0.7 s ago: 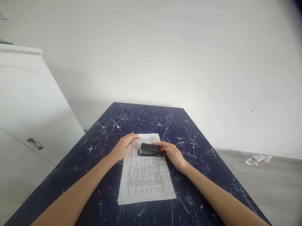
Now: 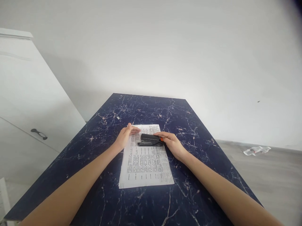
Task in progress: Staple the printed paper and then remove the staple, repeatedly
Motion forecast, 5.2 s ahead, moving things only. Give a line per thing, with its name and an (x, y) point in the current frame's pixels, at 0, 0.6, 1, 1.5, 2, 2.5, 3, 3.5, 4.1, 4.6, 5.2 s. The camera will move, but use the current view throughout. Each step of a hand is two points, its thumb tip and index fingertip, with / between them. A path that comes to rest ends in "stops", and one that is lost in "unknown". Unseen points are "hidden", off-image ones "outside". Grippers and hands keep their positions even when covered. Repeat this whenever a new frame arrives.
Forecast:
black stapler with orange button: (151, 140) (151, 138) (152, 139) (158, 137) (153, 140) stops
small silver staple strip: (118, 117) (118, 117) (118, 117) (118, 117) (118, 117) (118, 117) hidden hidden (129, 126) (139, 137) hidden
left hand: (131, 122)/(141, 131) (135, 124)/(140, 129) (141, 132)/(143, 132) (135, 125)/(135, 128) (152, 150)/(148, 145) (147, 147)/(148, 147) (124, 125)/(125, 120) (114, 126)/(121, 123) (130, 128)/(132, 128) (140, 139)/(141, 136) (140, 138)/(141, 138)
right hand: (162, 140)/(154, 135) (160, 144)/(154, 138) (160, 150)/(150, 148) (162, 140)/(160, 136) (155, 155)/(151, 145) (163, 141)/(158, 141) (181, 127)/(181, 130) (186, 124)/(185, 121) (166, 140)/(162, 140) stops

